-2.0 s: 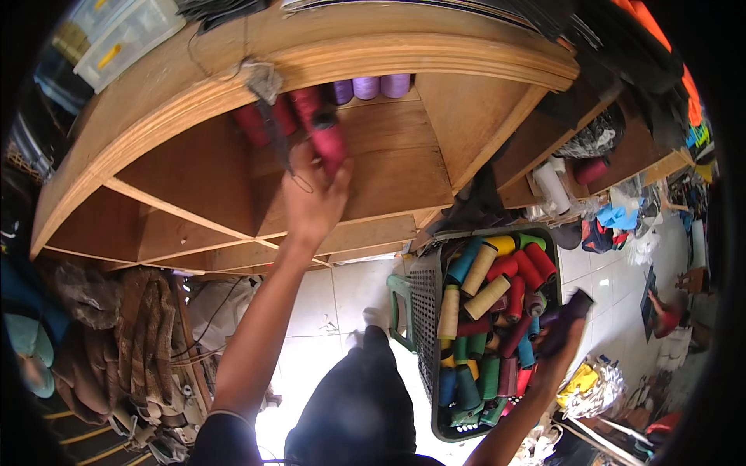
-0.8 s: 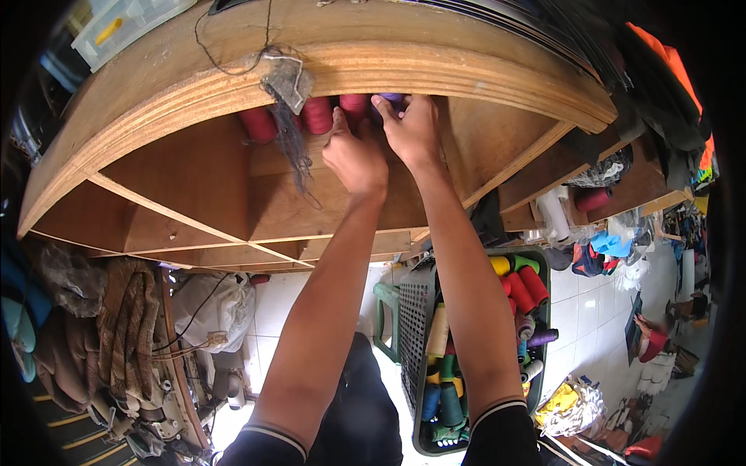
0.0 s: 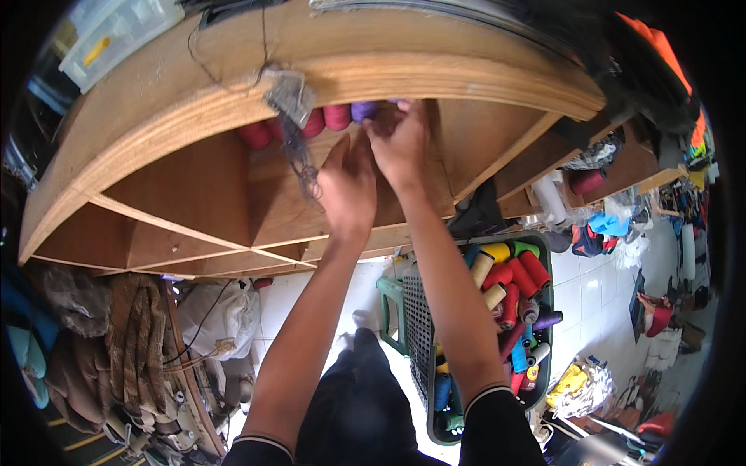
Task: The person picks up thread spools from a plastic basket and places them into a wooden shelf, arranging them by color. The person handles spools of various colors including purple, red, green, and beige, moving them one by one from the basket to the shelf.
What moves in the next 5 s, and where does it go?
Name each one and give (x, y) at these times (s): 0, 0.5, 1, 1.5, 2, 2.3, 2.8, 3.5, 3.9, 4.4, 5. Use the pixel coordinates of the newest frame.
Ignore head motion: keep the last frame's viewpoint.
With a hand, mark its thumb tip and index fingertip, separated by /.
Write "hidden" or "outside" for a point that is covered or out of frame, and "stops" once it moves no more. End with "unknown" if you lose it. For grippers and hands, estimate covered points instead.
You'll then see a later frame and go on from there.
dark purple thread spool: (386, 112) (384, 85) (384, 85) (384, 85) (384, 85) hidden hidden hidden hidden hidden hidden
dark purple thread spool: (548, 319) (548, 319) (548, 319) (548, 319) (548, 319) (555, 314) (549, 314) (398, 293) (385, 202) (401, 117) (420, 106)
maroon thread spool: (512, 340) (512, 340) (512, 340) (514, 356) (503, 353) (500, 356) (498, 356) (505, 361) stops
left hand: (359, 149)/(347, 137) (327, 234)/(324, 212) (318, 219)/(310, 210) (371, 259)/(364, 249) (531, 332)/(538, 320) (553, 319)/(566, 303) (551, 318)/(559, 299) (396, 291)/(385, 249) (372, 221)/(346, 187) (317, 178)/(301, 173) (319, 180)/(302, 178)
right hand: (371, 118)/(398, 99) (459, 346)/(466, 345) (510, 360)/(526, 359) (502, 356)/(518, 358) (495, 354)/(514, 352) (489, 357)/(508, 358) (482, 368)/(506, 365) (448, 362)/(476, 346) (365, 223)/(393, 190) (384, 109)/(404, 89) (384, 113)/(416, 86)

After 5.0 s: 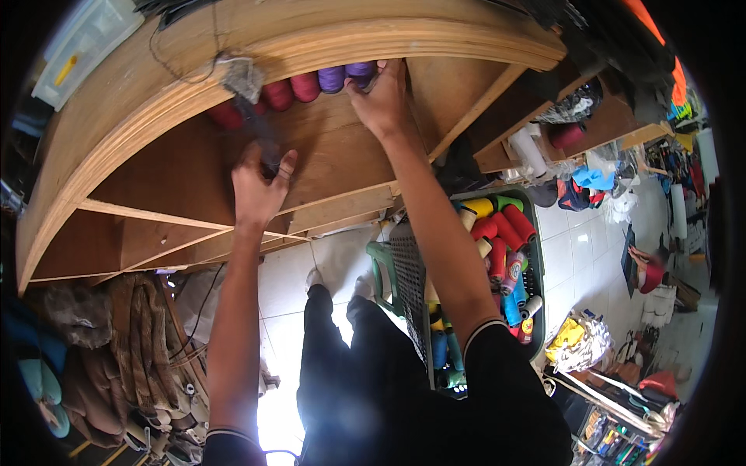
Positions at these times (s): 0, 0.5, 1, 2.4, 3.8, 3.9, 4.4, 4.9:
dark purple thread spool: (387, 70) (381, 47) stops
red thread spool: (519, 223) (519, 223) (519, 223) (325, 188) (232, 133) stops
red thread spool: (507, 231) (507, 231) (507, 231) (390, 220) (260, 116) stops
left hand: (293, 153)/(276, 153) (279, 154)/(267, 154) (271, 151)/(258, 150) (346, 207)/(330, 176) (250, 129)/(222, 133) (250, 133)/(222, 135) (251, 139)/(227, 138) (276, 163)/(273, 167)
right hand: (352, 80)/(382, 51) (430, 291)/(438, 287) (508, 255)/(529, 253) (389, 224)/(407, 187) (248, 119)/(258, 92) (252, 125)/(264, 92) (260, 129)/(275, 95) (448, 288)/(456, 286)

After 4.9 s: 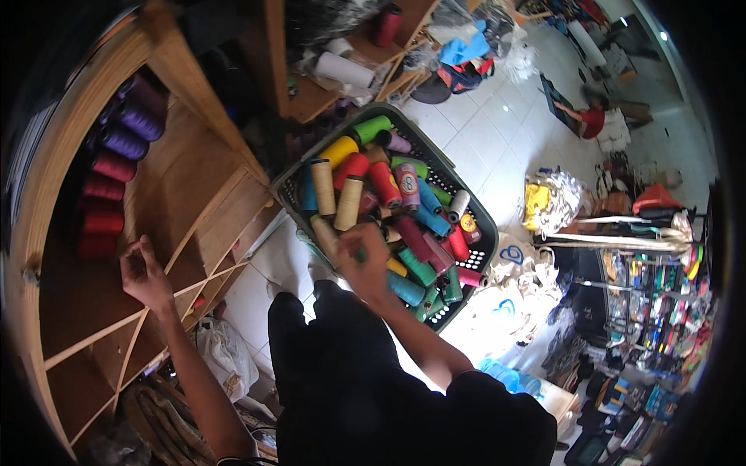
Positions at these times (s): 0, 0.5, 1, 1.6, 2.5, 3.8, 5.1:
bright green thread spool: (409, 167) (409, 167) (409, 166) (432, 164) (278, 229) (150, 243) (114, 198)
bright green thread spool: (373, 128) (373, 128) (373, 128) (373, 128) (373, 129) (392, 168) (149, 165)
left hand: (142, 239)/(144, 243) (137, 238)/(137, 244) (136, 239)/(134, 241) (135, 242)/(135, 244) (282, 238)/(268, 217) (176, 238)/(154, 236) (143, 209)/(134, 223)
right hand: (341, 246)/(345, 239) (411, 215)/(426, 204) (415, 172)/(420, 160) (429, 175)/(438, 160) (376, 147)/(383, 140) (390, 166)/(396, 154) (148, 188)/(146, 146)

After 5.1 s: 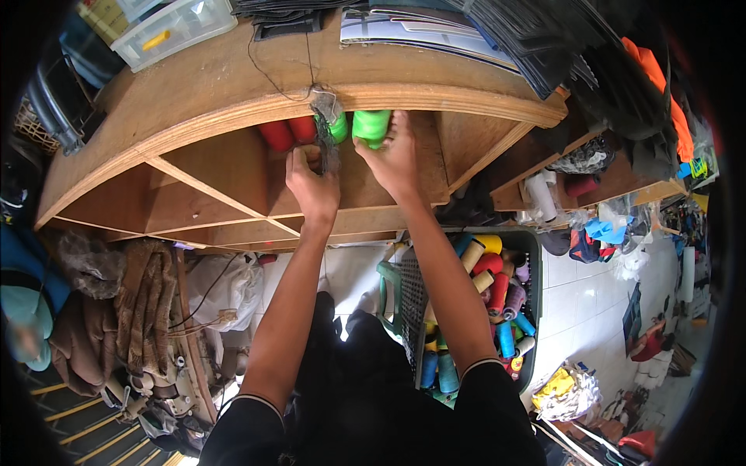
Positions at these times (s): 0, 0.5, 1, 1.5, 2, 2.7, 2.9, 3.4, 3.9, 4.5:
lime green thread spool: hidden hidden (517, 330) (517, 330) (517, 330) (520, 328) (520, 327) (522, 325) (509, 342) (408, 253)
slim white thread spool: (525, 345) (525, 345) (525, 345) (527, 343) (524, 340) (497, 375) stops
left hand: (336, 150)/(319, 152) (336, 152)/(323, 152) (327, 147)/(313, 151) (311, 142)/(303, 143) (313, 138)/(301, 143) (309, 134)/(295, 139) (308, 135)/(296, 140) (311, 137)/(299, 143) (472, 347)/(497, 314) (409, 273)/(399, 234)
right hand: (357, 141)/(381, 111) (347, 135)/(372, 103) (423, 280)/(435, 276) (519, 350)/(524, 347) (509, 341)/(532, 340) (517, 341)/(518, 340) (507, 332)/(513, 339) (515, 327)/(527, 329) (488, 345)/(513, 331) (497, 350)/(504, 332)

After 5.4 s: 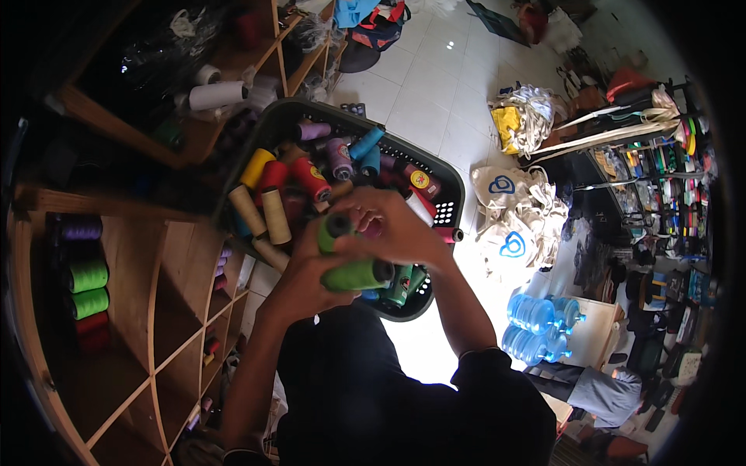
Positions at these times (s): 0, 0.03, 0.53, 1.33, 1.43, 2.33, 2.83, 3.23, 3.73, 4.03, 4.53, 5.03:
lime green thread spool: (333, 230) (327, 232) (203, 303) (158, 335) (147, 340) (141, 361) (126, 342) (117, 332) (128, 349) (132, 344) (135, 339) (136, 339)
lime green thread spool: (356, 275) (353, 273) (237, 314) (191, 328) (177, 328) (160, 340) (150, 318) (129, 247) (104, 214) (107, 212) (108, 209) (107, 205)
dark green thread spool: hidden hidden hidden (330, 230) (235, 280) (95, 248) (84, 268) stops
left hand: (352, 298)/(361, 258) (346, 298)/(352, 258) (257, 331)/(231, 302) (210, 334)/(179, 320) (197, 330)/(165, 321) (178, 336)/(155, 335) (169, 317)/(144, 314) (144, 309)/(122, 298) (145, 338)/(141, 328) (148, 336)/(149, 331) (153, 333)/(156, 330) (153, 334)/(156, 330)
right hand: (341, 245)/(336, 218) (350, 225)/(346, 205) (358, 189)/(381, 172) (358, 253)/(353, 206) (282, 299)/(271, 234) (112, 247)/(97, 217) (179, 328)/(137, 291) (141, 282)/(125, 247) (110, 224)/(95, 195) (112, 222)/(98, 191) (113, 213)/(100, 186) (111, 211)/(97, 187)

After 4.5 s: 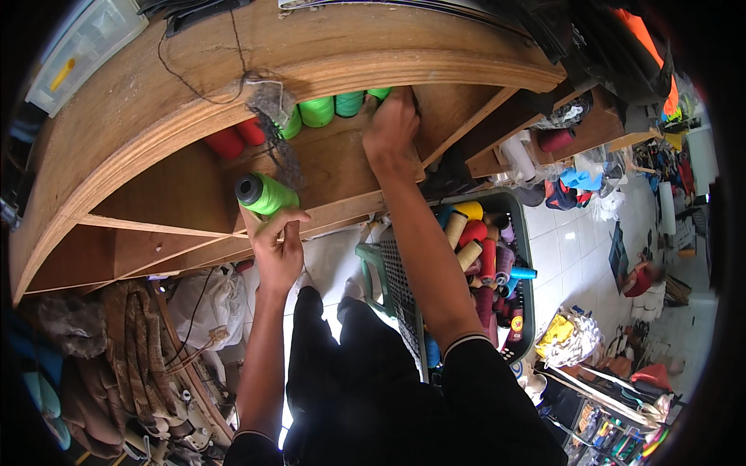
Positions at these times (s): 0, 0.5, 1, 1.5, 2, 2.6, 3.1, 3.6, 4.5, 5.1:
lime green thread spool: (267, 195) (264, 194) (261, 189) (265, 184) (267, 184) (359, 132) (380, 96) (378, 89) (370, 81) (370, 81)
lime green thread spool: (379, 92) (384, 90) (384, 85) (378, 77) (379, 81) hidden hidden hidden hidden hidden
left hand: (288, 213)/(299, 217) (284, 213)/(295, 215) (283, 209)/(294, 210) (293, 204)/(303, 205) (292, 203)/(301, 206) (364, 171)/(375, 170) (290, 186)/(295, 177) (283, 179)/(283, 172) (249, 163)/(241, 164) (236, 153)/(220, 148)
right hand: (375, 99)/(400, 75) (378, 97)/(401, 72) (379, 86)/(393, 73) (382, 84)/(387, 76) (378, 99)/(381, 88) (356, 172)/(373, 129) (369, 104)/(394, 81) (367, 108)/(397, 83) (490, 331)/(498, 328) (489, 371)/(505, 371)

